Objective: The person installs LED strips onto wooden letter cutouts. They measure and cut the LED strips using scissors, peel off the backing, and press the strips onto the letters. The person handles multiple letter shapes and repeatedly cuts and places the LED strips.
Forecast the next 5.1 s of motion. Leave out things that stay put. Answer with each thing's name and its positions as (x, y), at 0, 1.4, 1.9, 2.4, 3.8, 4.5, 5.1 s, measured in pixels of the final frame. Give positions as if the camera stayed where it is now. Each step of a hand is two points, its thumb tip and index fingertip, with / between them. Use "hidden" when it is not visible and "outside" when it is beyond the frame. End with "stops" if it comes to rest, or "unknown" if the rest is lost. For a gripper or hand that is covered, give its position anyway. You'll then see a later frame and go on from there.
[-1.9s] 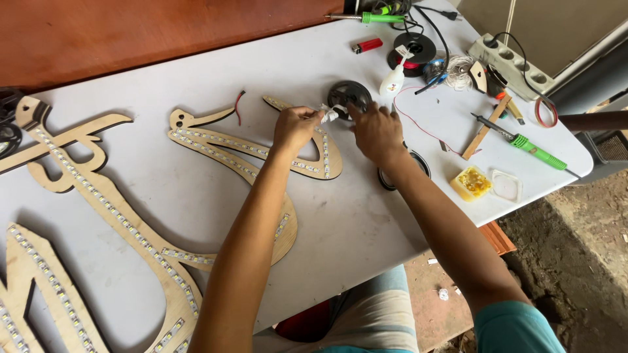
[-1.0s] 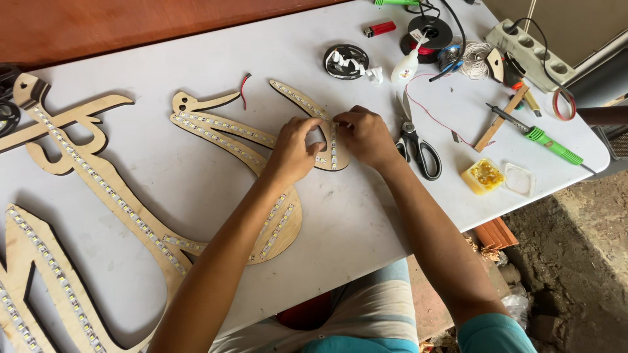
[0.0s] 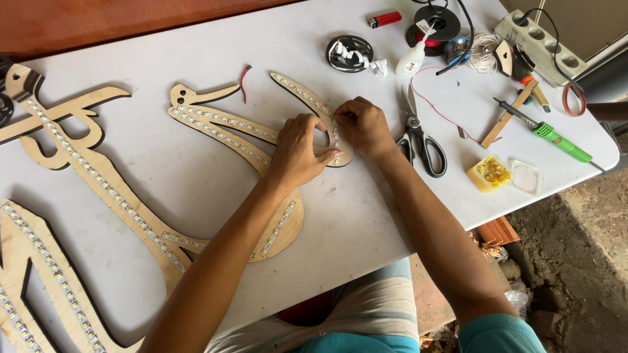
short LED strip piece: (336, 141) (335, 147) (335, 149) (335, 143) (351, 136) (337, 144) (336, 143)
left hand: (335, 155)/(324, 128) (334, 154)/(336, 148) (334, 155)/(336, 146) (335, 148)/(330, 125) (320, 124)/(323, 108) (322, 132)/(326, 116) (321, 132)/(326, 116)
right hand: (339, 116)/(337, 115) (340, 115)/(340, 115) (338, 114)/(341, 116) (342, 110)/(338, 112) (340, 121)/(345, 121) (334, 129)/(337, 124) (333, 129)/(335, 123)

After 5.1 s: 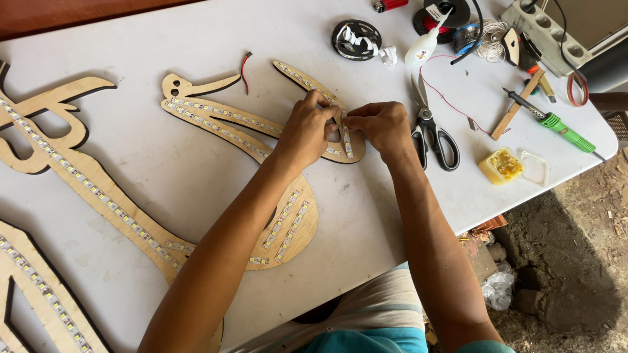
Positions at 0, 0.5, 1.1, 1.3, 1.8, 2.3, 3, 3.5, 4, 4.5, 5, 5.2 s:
left hand: (334, 127)/(338, 109) (334, 126)/(338, 111) (329, 131)/(343, 117) (325, 131)/(343, 118) (325, 130)/(342, 120) (326, 132)/(340, 121) (328, 127)/(341, 119) (335, 124)/(343, 118) (350, 116)/(340, 120) (354, 126)/(345, 115) (342, 127)/(346, 119) (348, 133)/(346, 115)
right hand: (346, 123)/(347, 117) (350, 125)/(352, 118) (347, 124)/(352, 118) (348, 121)/(353, 117) (347, 122)/(351, 116) (348, 124)/(353, 117) (347, 122)/(351, 117) (344, 137)/(355, 126) (348, 144)/(357, 139) (354, 158)/(346, 144) (354, 178)/(354, 155) (352, 180)/(350, 156)

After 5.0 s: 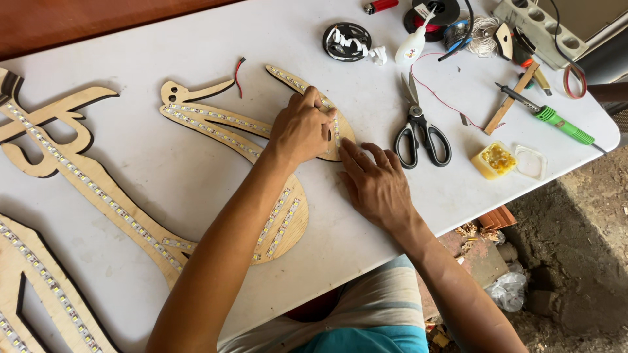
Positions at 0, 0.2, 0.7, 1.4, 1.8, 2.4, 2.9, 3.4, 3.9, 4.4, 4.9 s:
wooden calligraphy letter cutout: (163, 242) (163, 242) (165, 243) (170, 245) (166, 247) (167, 245) (233, 215) (219, 240) (233, 235) (240, 237) (268, 248)
short LED strip piece: (337, 132) (337, 131) (339, 129) (340, 140) (340, 143) hidden hidden hidden (453, 234) stops
black-handled scissors: (416, 118) (416, 118) (416, 118) (416, 118) (416, 118) (416, 118) (416, 118) (416, 118) (416, 111) (432, 54) (360, 65)
left hand: (329, 124)/(334, 116) (336, 130)/(335, 113) (344, 128)/(337, 111) (323, 169)/(331, 149) (313, 167)/(329, 146) (286, 187)/(282, 154) (239, 163)/(206, 134) (181, 173)/(148, 129) (206, 176)/(187, 132) (216, 175)/(198, 132) (261, 181)/(244, 139)
right hand: (341, 173)/(340, 150) (339, 175)/(337, 152) (341, 181)/(341, 151) (354, 148)/(345, 134) (361, 131)/(334, 121) (315, 155)/(309, 137) (381, 135)/(380, 121) (376, 183)/(371, 160) (416, 125)/(436, 110) (418, 61)/(433, 43) (345, 60)/(352, 54)

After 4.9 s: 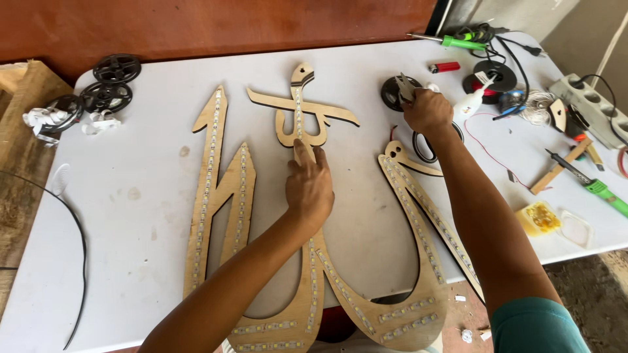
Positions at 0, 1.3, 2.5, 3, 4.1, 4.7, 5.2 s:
wooden calligraphy letter cutout: (316, 245) (328, 231) stops
black LED strip reel: (398, 93) (380, 129) (341, 96) stops
black-handled scissors: (420, 113) (346, 91) (391, 90) stops
long white LED strip with curled backing: hidden (325, 113) (299, 114) (297, 111) (310, 121) (303, 120) (312, 97)
left hand: (320, 188)/(315, 152) (304, 115)/(305, 107) (302, 119)/(293, 100) (300, 117)/(290, 97) (303, 111)/(301, 106) (302, 114)/(297, 109) (282, 94)/(281, 94)
right hand: (408, 106)/(414, 103) (324, 100)/(328, 94) (306, 120)/(300, 113) (303, 117)/(298, 113) (307, 121)/(296, 121) (309, 122)/(301, 118) (364, 80)/(362, 79)

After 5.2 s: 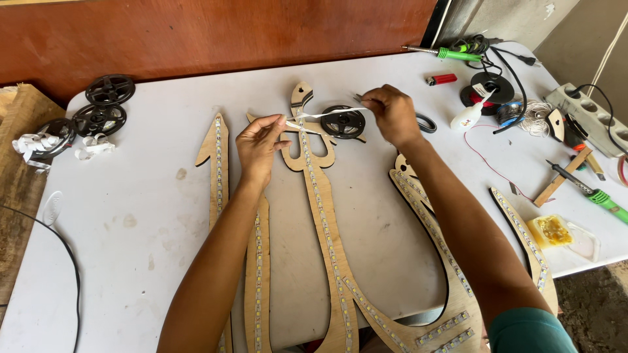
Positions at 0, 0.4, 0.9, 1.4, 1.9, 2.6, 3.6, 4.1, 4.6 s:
black LED strip reel: (342, 122) (321, 123) (343, 127) (372, 153) (405, 177) (418, 180) stops
long white LED strip with curled backing: (314, 120) (346, 103) (340, 98) (340, 103) (333, 117) (327, 137) (292, 124) stops
left hand: (284, 118)/(282, 117) (284, 94)/(283, 92) (342, 63)/(338, 62) (295, 86)/(291, 88) (279, 113)/(273, 114) (288, 118)/(284, 115) (257, 118)/(256, 117) stops
right hand: (365, 99)/(363, 99) (428, 103)/(424, 101) (327, 116)/(333, 94) (372, 106)/(368, 117) (392, 105)/(393, 110) (346, 131)/(343, 114) (323, 124)/(324, 124) (317, 126)/(320, 125) (315, 127)/(320, 124)

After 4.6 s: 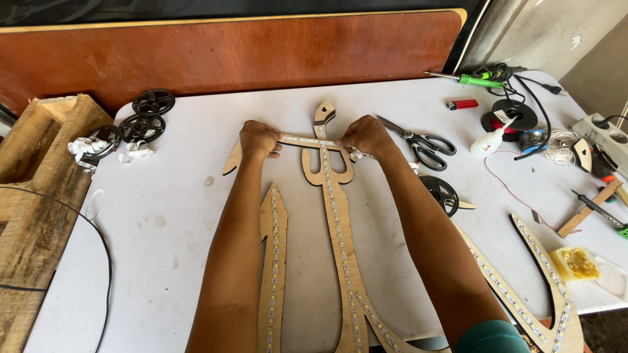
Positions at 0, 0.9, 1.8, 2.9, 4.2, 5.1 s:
long white LED strip with curled backing: (311, 141) (332, 148) stops
right hand: (336, 146)/(341, 143) (406, 135)/(404, 137) (385, 156)/(384, 151) stops

